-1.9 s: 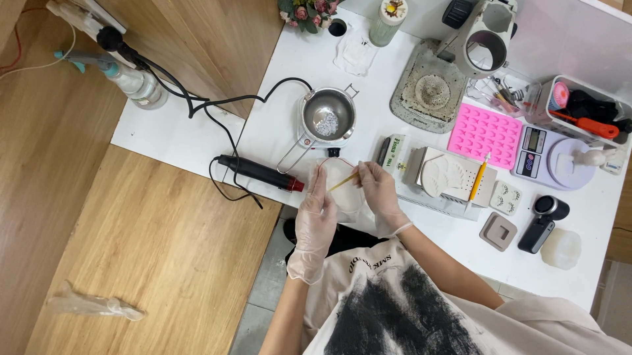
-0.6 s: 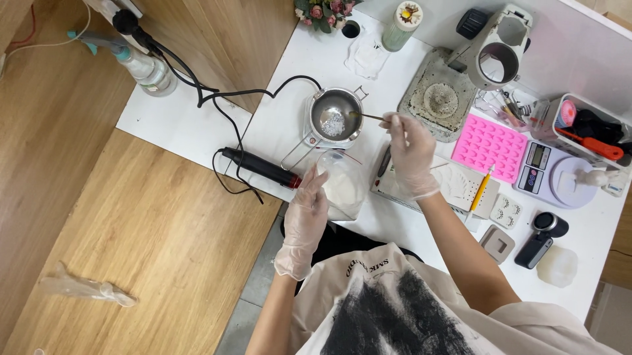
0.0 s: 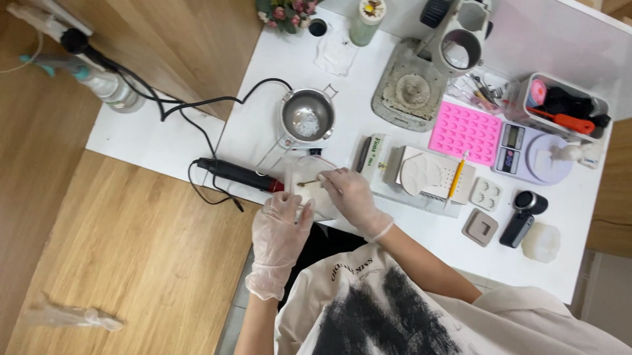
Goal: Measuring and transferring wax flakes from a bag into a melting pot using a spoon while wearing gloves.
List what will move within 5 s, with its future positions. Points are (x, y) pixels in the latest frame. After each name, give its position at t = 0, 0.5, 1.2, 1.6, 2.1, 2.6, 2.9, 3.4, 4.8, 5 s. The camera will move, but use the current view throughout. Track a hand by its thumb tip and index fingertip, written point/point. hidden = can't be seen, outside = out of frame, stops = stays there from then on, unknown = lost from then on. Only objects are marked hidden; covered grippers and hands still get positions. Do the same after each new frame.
gold long-handled spoon: (316, 181) (310, 184) (319, 176) (334, 164) (351, 107) (347, 127) (314, 174) (329, 164) (322, 113) (322, 113)
left hand: (311, 205)/(301, 203) (314, 212)/(301, 200) (314, 210)/(300, 196) (303, 205)/(300, 197) (300, 193)/(295, 188) (302, 194)/(297, 190) (304, 197)/(300, 191) (304, 199)/(301, 192) (306, 217)/(304, 224) (311, 231)/(309, 228)
right hand: (323, 179)/(323, 175) (322, 179)/(323, 178) (332, 158)/(327, 169) (356, 138)/(347, 152) (374, 88)/(361, 100) (359, 114)/(352, 120) (315, 163)/(319, 170) (344, 138)/(337, 152) (352, 129)/(359, 113) (341, 191)/(343, 169)

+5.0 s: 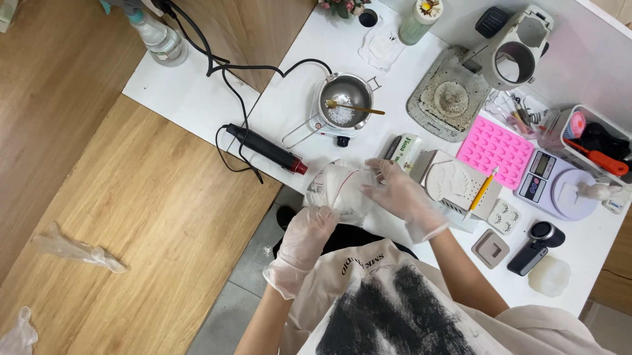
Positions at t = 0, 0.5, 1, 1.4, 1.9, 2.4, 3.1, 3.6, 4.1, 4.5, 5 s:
clear zip bag of white wax flakes: (339, 191) (342, 199) (346, 196) (347, 196) stops
left hand: (331, 220)/(329, 217) (329, 234)/(333, 227) (328, 236)/(334, 221) (329, 231)/(337, 217) (336, 226)/(339, 217) (338, 223)/(339, 216) (339, 224)/(339, 217) (335, 229)/(342, 215) (341, 220)/(339, 218) (344, 215)/(339, 225) (344, 218)/(340, 219)
right hand: (366, 187)/(371, 166) (384, 176)/(382, 171) (386, 137)/(385, 129) (380, 139)/(380, 134) (380, 137)/(380, 132) (381, 137)/(380, 131) (381, 136)/(379, 132) (382, 133)/(381, 131) (381, 137)/(380, 132) stops

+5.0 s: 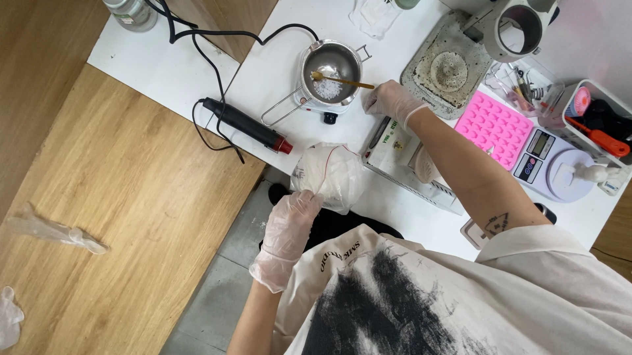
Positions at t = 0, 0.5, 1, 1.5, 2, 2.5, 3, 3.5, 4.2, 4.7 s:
clear zip bag of white wax flakes: (328, 177) (328, 177) (329, 177) (327, 177) (317, 171) (316, 174) (315, 176) (313, 177) (318, 174) (321, 172)
left hand: (319, 201)/(316, 202) (320, 197)/(315, 207) (320, 196)/(315, 210) (319, 200)/(314, 204) (293, 193)/(294, 196) (288, 204)/(290, 195) (287, 203)/(289, 195) (288, 202)/(288, 197) (290, 201)/(293, 190) (289, 201)/(295, 187)
right hand: (369, 114)/(367, 109) (370, 114)/(368, 110) (368, 115)/(367, 109) (369, 114)/(370, 109) (374, 114)/(372, 108) (369, 128)/(368, 105) (361, 137)/(357, 117) (366, 120)/(368, 120) (361, 113)/(359, 110) (360, 111)/(360, 107)

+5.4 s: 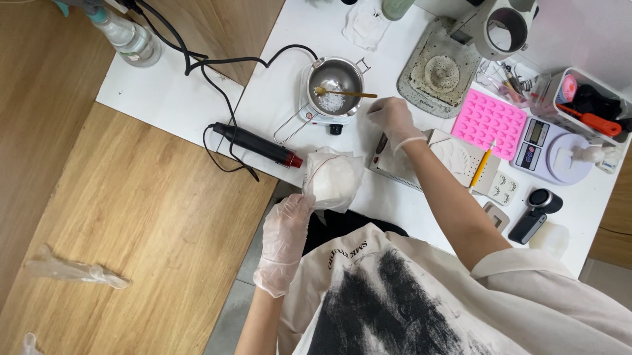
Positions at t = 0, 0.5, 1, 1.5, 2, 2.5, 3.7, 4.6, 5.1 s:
clear zip bag of white wax flakes: (334, 180) (332, 179) (331, 181) (303, 207) (180, 238) (167, 242) (187, 235) (172, 242) (157, 233)
left hand: (307, 211)/(311, 198) (308, 211)/(311, 198) (310, 208)/(308, 200) (275, 242)/(273, 243) (162, 281)/(149, 276) (164, 267)/(128, 245) (184, 257)/(170, 223) (156, 264)/(163, 237) (133, 266)/(132, 252)
right hand: (370, 116)/(371, 113) (349, 82)/(350, 78) (345, 167)/(358, 150) (348, 172)/(354, 171) (219, 198)/(230, 200) (332, 213)/(334, 194) (226, 229)/(203, 198) (203, 241)/(173, 210) (196, 211)/(186, 205)

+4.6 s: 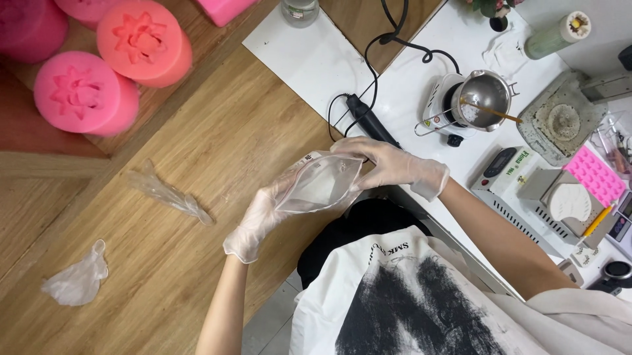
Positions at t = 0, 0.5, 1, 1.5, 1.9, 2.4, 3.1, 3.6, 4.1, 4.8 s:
clear zip bag of white wax flakes: (321, 182) (323, 168) (324, 171) (320, 183) (324, 186) (322, 180) (326, 183) stops
left hand: (305, 199)/(305, 176) (294, 192)/(297, 179) (289, 197)/(291, 186) (283, 210)/(279, 203) (305, 211)/(301, 166) (299, 176)/(306, 179) (279, 174)/(283, 173) (276, 169)/(288, 173) (276, 169)/(285, 173) (303, 173)/(300, 172)
right hand: (354, 191)/(333, 153) (362, 160)/(359, 151) (367, 137)/(358, 139) (367, 171)/(363, 159) (354, 189)/(335, 156) (351, 166)/(346, 169) (349, 145)/(347, 159) (353, 140)/(349, 148) (346, 146)/(342, 149) (340, 154)/(337, 150)

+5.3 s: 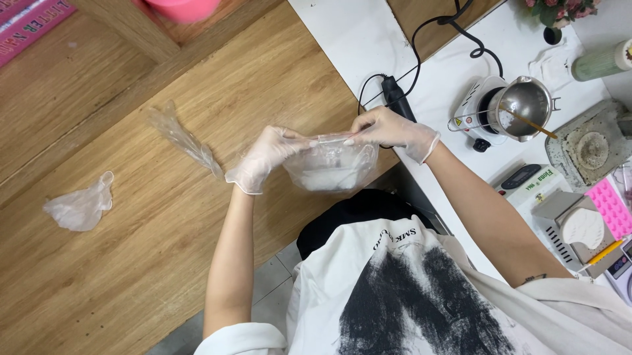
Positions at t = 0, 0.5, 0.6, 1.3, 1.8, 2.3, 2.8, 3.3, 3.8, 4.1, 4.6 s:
clear zip bag of white wax flakes: (331, 165) (332, 165) (330, 165) (327, 165) (328, 166) (331, 168) (334, 166) (336, 165) (336, 167) (338, 169) (346, 176)
left hand: (313, 147)/(311, 145) (312, 147)/(310, 146) (313, 142)/(307, 148) (291, 154)/(286, 156) (282, 154)/(278, 158) (289, 151)/(287, 154) (300, 146)/(298, 149) (315, 142)/(307, 157) (315, 154)/(312, 154) (316, 161)/(313, 156) (329, 161)/(327, 156)
right hand: (351, 146)/(353, 143) (345, 145)/(344, 141) (341, 145)/(341, 140) (336, 144)/(333, 139) (309, 154)/(310, 148) (307, 153)/(306, 149) (328, 148)/(330, 146) (352, 144)/(353, 144) (349, 150)/(347, 146) (347, 152)/(345, 149) (343, 162)/(343, 158)

